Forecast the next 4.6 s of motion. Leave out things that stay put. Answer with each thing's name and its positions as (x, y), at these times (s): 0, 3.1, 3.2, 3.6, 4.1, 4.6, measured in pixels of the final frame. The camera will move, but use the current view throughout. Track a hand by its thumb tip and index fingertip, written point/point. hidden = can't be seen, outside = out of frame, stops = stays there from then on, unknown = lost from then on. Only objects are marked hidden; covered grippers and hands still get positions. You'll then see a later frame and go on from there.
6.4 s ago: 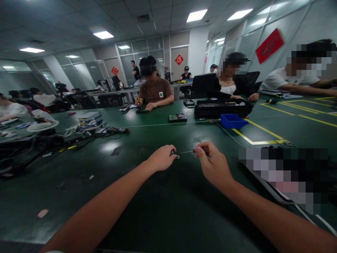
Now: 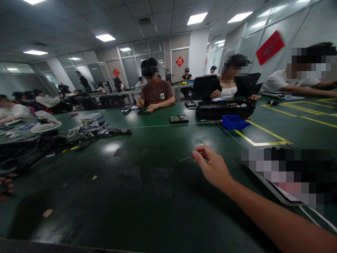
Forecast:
black cylindrical part with silver rim: hidden hidden (53, 167) (148, 154) (177, 159) (176, 161)
right hand: (194, 152)/(193, 154) (194, 152)/(192, 154) (193, 153)/(192, 154) (194, 153)/(193, 157) (202, 148)/(199, 149) (198, 152)/(195, 154)

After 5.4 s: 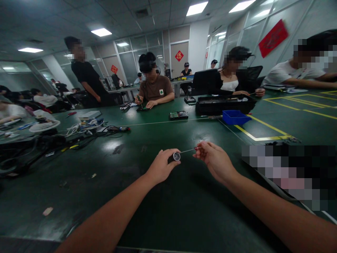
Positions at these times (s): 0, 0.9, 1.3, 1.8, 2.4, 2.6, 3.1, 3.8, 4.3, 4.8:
right hand: (200, 141)/(197, 145) (195, 146)/(193, 152) (195, 148)/(191, 148) (196, 145)/(194, 147) stops

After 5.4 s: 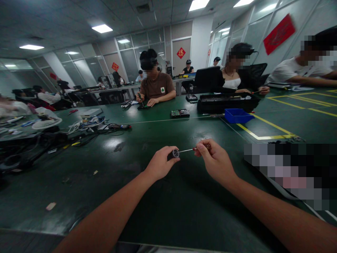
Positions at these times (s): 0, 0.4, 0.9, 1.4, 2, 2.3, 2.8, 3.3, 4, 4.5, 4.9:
small red-handled screwdriver: (195, 149) (194, 151) (196, 152) (197, 147) (196, 147) (196, 148) (195, 158) stops
black cylindrical part with silver rim: (174, 154) (174, 155) (176, 157) (178, 154) (173, 154) (173, 155) (181, 159) stops
left hand: (179, 159)/(180, 153) (179, 160)/(180, 154) (180, 162)/(180, 157) (180, 159)/(181, 154) (175, 155)/(179, 157) (173, 155)/(177, 158) (182, 163)/(185, 158) (182, 163)/(189, 159) stops
right hand: (197, 144)/(196, 147) (196, 144)/(194, 150) (197, 144)/(194, 146) (200, 139)/(198, 146) (201, 140)/(198, 143) (202, 140)/(198, 144) (186, 158)/(182, 160) (185, 160)/(184, 163) (186, 159)/(184, 162) stops

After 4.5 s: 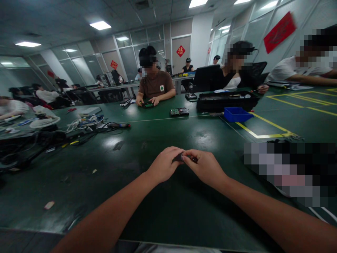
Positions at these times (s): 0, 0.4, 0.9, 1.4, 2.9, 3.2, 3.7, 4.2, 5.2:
small red-handled screwdriver: (193, 159) (192, 158) (194, 156) (196, 157) (194, 150) stops
black cylindrical part with silver rim: (179, 157) (180, 158) (181, 156) (178, 156) (172, 155) stops
left hand: (182, 160)/(187, 156) (180, 160)/(188, 156) (182, 160)/(188, 153) (184, 161)/(187, 153) (177, 162)/(177, 156) stops
right hand: (184, 157)/(179, 158) (184, 157)/(181, 159) (186, 155)/(184, 159) (185, 157)/(180, 155) (198, 147)/(194, 148) stops

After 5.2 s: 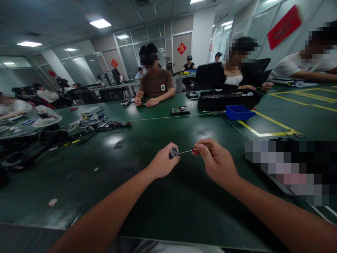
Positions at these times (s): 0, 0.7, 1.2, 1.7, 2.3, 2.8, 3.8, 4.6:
right hand: (197, 145)/(194, 147) (198, 145)/(195, 147) (198, 144)/(196, 146) (199, 145)/(196, 147) (199, 145)/(196, 146) (198, 146)/(195, 148) (193, 151)/(191, 153) (192, 153)/(190, 155)

